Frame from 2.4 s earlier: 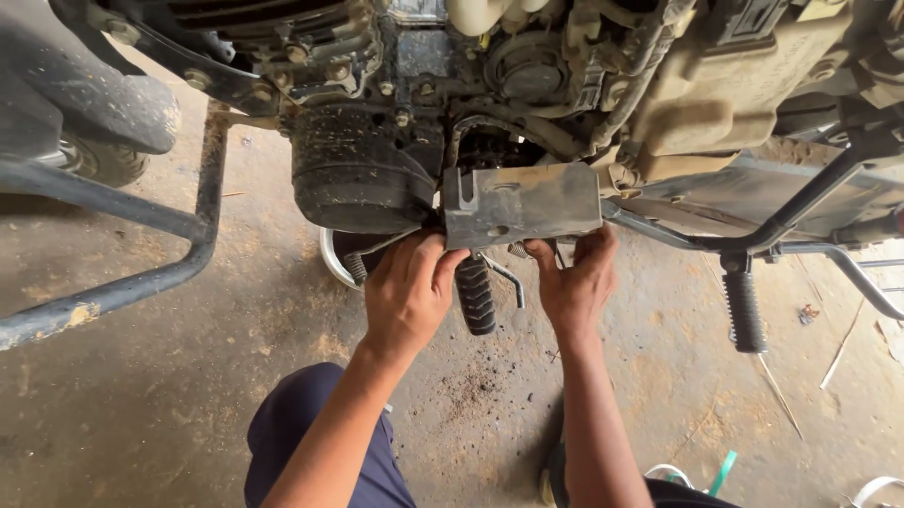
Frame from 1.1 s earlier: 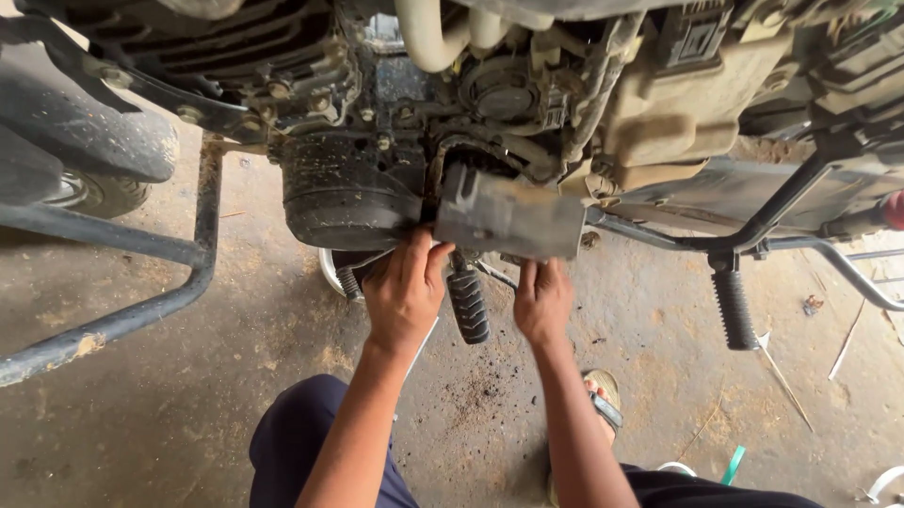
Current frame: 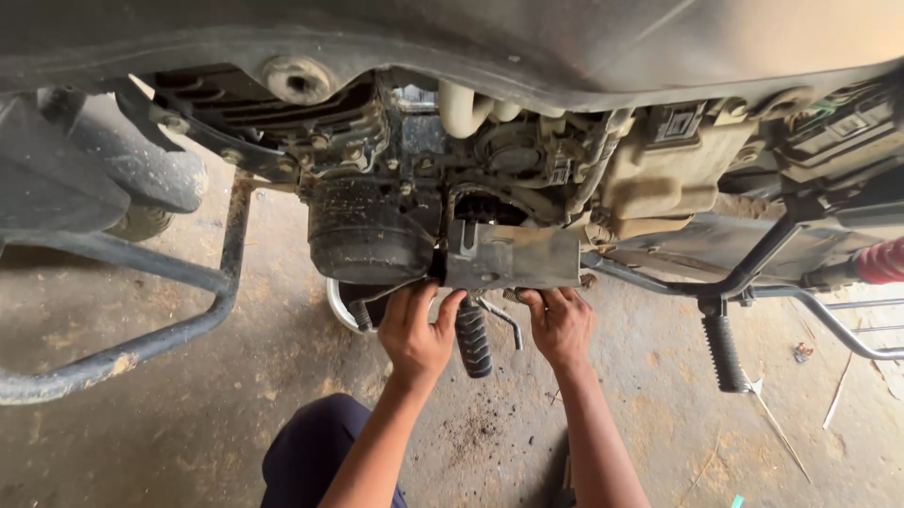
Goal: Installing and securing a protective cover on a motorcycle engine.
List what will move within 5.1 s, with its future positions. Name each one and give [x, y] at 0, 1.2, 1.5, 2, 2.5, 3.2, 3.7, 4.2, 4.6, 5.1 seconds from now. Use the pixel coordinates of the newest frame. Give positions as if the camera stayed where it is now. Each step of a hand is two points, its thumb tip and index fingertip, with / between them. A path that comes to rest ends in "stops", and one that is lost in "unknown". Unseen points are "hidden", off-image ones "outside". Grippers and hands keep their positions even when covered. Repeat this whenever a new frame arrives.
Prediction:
dusty grey sprocket cover: [511, 257] [511, 255] [509, 249] [514, 260] [510, 250] [506, 232] [505, 232] [510, 234] [508, 236] [501, 236]
left hand: [462, 290]/[435, 282] [480, 306]/[439, 298] [484, 281]/[445, 280] [480, 270]/[449, 267] [468, 276]/[439, 274] [462, 284]/[420, 272] [452, 282]/[411, 274] [455, 274]/[416, 265] [470, 282]/[415, 268] [464, 287]/[415, 272]
right hand: [526, 288]/[534, 286] [537, 292]/[564, 288] [537, 288]/[537, 286] [533, 291]/[528, 300] [530, 285]/[536, 304] [526, 274]/[538, 301] [521, 274]/[537, 303] [513, 275]/[536, 303] [510, 275]/[527, 287] [528, 284]/[553, 267]

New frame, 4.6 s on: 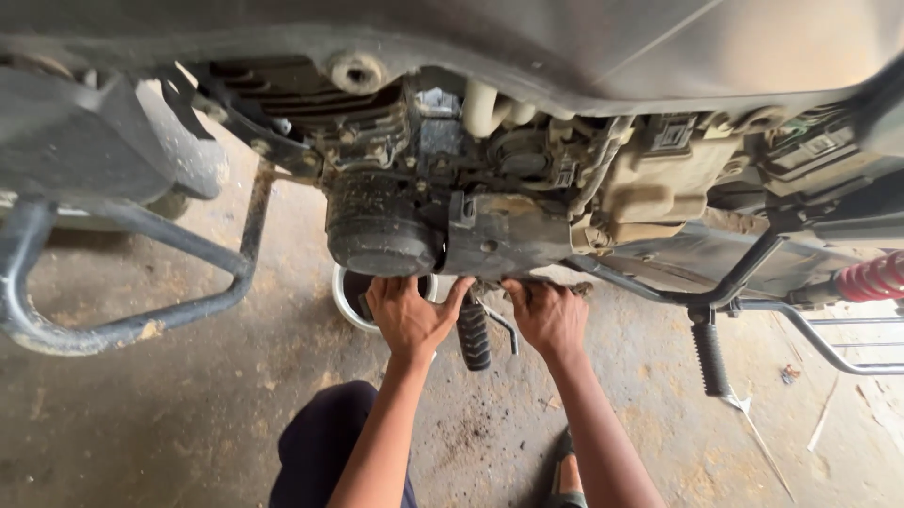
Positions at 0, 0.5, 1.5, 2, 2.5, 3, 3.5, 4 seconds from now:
dusty grey sprocket cover: [507, 236] [501, 235] [570, 281] [628, 279] [590, 332] [426, 390] [451, 421] [468, 400]
left hand: [469, 279]/[417, 263] [464, 283]/[416, 267] [461, 333]/[431, 301] [382, 297]/[379, 324] [378, 296]/[376, 311] [354, 360]/[386, 337] [396, 416]/[415, 348] [389, 418]/[418, 364]
right hand: [508, 273]/[524, 287] [525, 280]/[549, 266] [588, 307]/[584, 307] [635, 312]/[625, 308] [607, 351]/[598, 349] [483, 406]/[464, 400] [520, 357]/[500, 366] [563, 343]/[534, 341]

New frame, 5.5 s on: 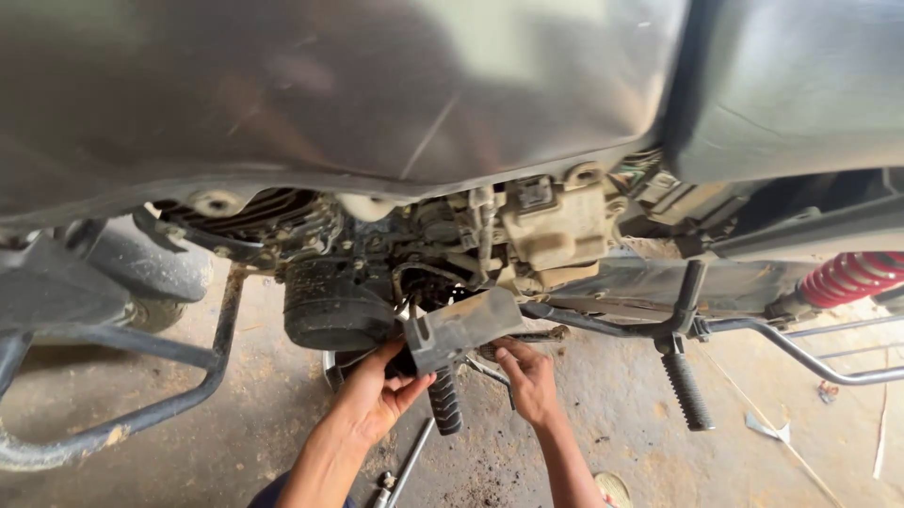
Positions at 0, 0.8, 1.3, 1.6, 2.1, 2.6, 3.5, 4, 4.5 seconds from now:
dusty grey sprocket cover: [460, 330] [443, 325] [477, 372] [491, 370] [472, 310] [460, 312] [471, 312] [470, 310] [478, 314]
left hand: [404, 341]/[419, 347] [400, 348]/[418, 350] [437, 377]/[399, 338] [420, 366]/[409, 347] [409, 317]/[427, 326] [434, 360]/[408, 347] [415, 335]/[396, 335] [426, 332]/[394, 341] [419, 331]/[390, 346]
right hand: [502, 352]/[499, 341] [482, 331]/[506, 350] [474, 370]/[492, 341] [515, 376]/[504, 340] [492, 338]/[503, 344] [492, 343]/[503, 349] [488, 340]/[507, 343] [496, 345]/[512, 354] [489, 338]/[501, 328]

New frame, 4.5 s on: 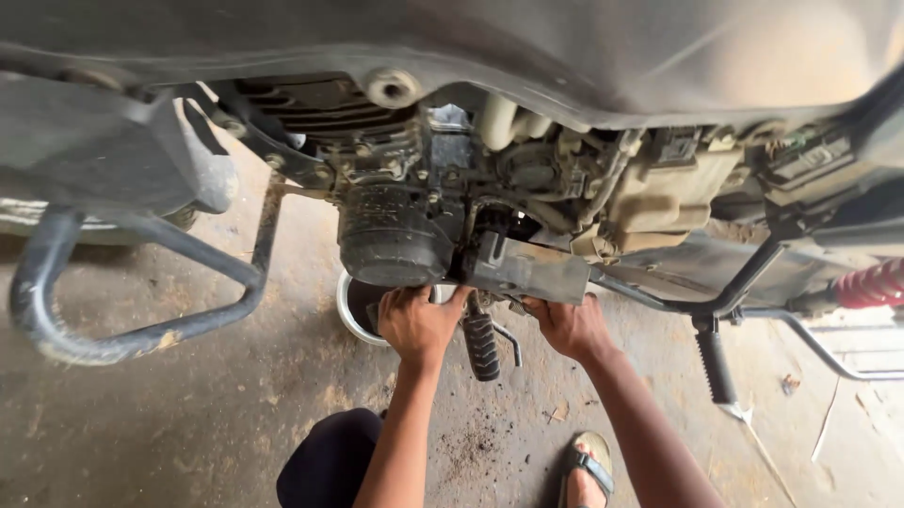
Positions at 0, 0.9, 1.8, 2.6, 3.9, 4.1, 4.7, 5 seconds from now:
dusty grey sprocket cover: [527, 270] [539, 291] [527, 299] [492, 331] [508, 291] [490, 304] [514, 278] [546, 262]
left hand: [470, 278]/[432, 290] [479, 302]/[430, 286] [478, 301]/[466, 292] [444, 318]/[455, 299] [478, 290]/[480, 271] [453, 298]/[462, 276] [487, 279]/[474, 290] [512, 269]/[485, 268]
right hand: [530, 296]/[540, 287] [526, 302]/[526, 286] [535, 313]/[518, 299] [528, 326]/[533, 328] [542, 316]/[546, 306] [535, 341]/[552, 322] [529, 317]/[526, 261] [531, 287]/[512, 262]

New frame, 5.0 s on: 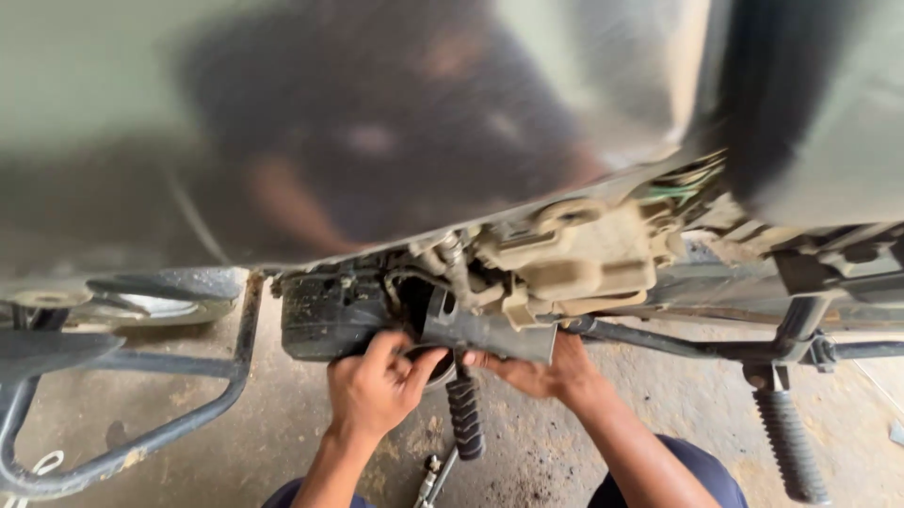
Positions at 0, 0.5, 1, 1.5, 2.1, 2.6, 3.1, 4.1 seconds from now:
dusty grey sprocket cover: [487, 330] [477, 313] [474, 318] [477, 325] [468, 329] [453, 300] stops
left hand: [433, 352]/[412, 350] [437, 337]/[414, 351] [438, 343]/[410, 365] [443, 353]/[413, 378] [427, 348]/[398, 380] [410, 329]/[403, 336] [401, 322]/[392, 338] [391, 248]/[407, 241]
right hand: [464, 365]/[463, 327] [480, 357]/[506, 322] [501, 344]/[515, 354] [518, 347]/[517, 346] [500, 357]/[519, 355] [489, 321]/[516, 333] [504, 328]/[526, 339] [497, 327]/[526, 351]

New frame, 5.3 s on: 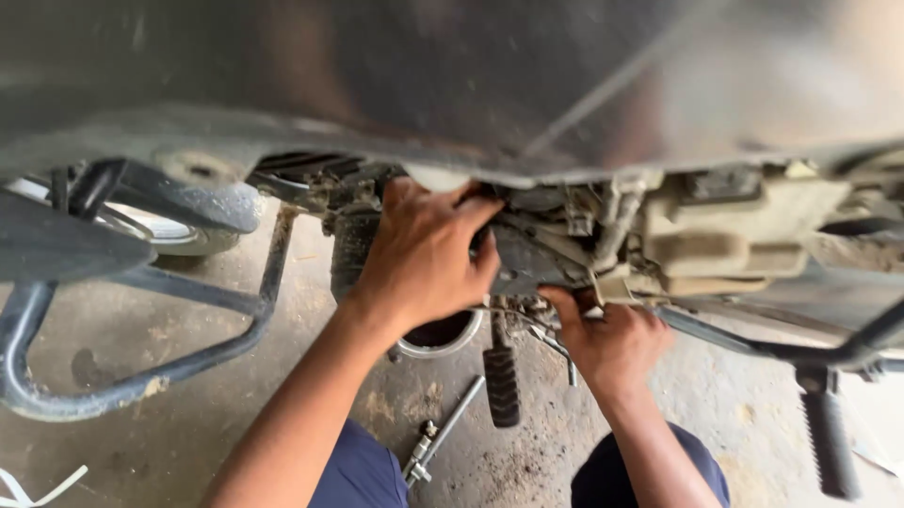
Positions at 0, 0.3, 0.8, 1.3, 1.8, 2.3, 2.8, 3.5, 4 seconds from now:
dusty grey sprocket cover: [530, 261] [541, 273] [548, 287] [557, 295] [559, 293] [557, 294] [556, 294] [544, 288] [542, 295]
left hand: [493, 245]/[493, 215] [507, 239]/[498, 210] [503, 244]/[496, 223] [513, 254]/[518, 228] [504, 246]/[494, 225] [512, 260]/[511, 227] [508, 268]/[512, 232] [504, 250]/[501, 228] [501, 253]/[512, 235]
right hand: [550, 293]/[590, 332] [571, 305]/[598, 309] [584, 308]/[592, 326] [586, 314]/[602, 339] [588, 315]/[604, 346] [584, 318]/[605, 347] [590, 312]/[610, 345] [583, 307]/[602, 347] [583, 305]/[603, 350]

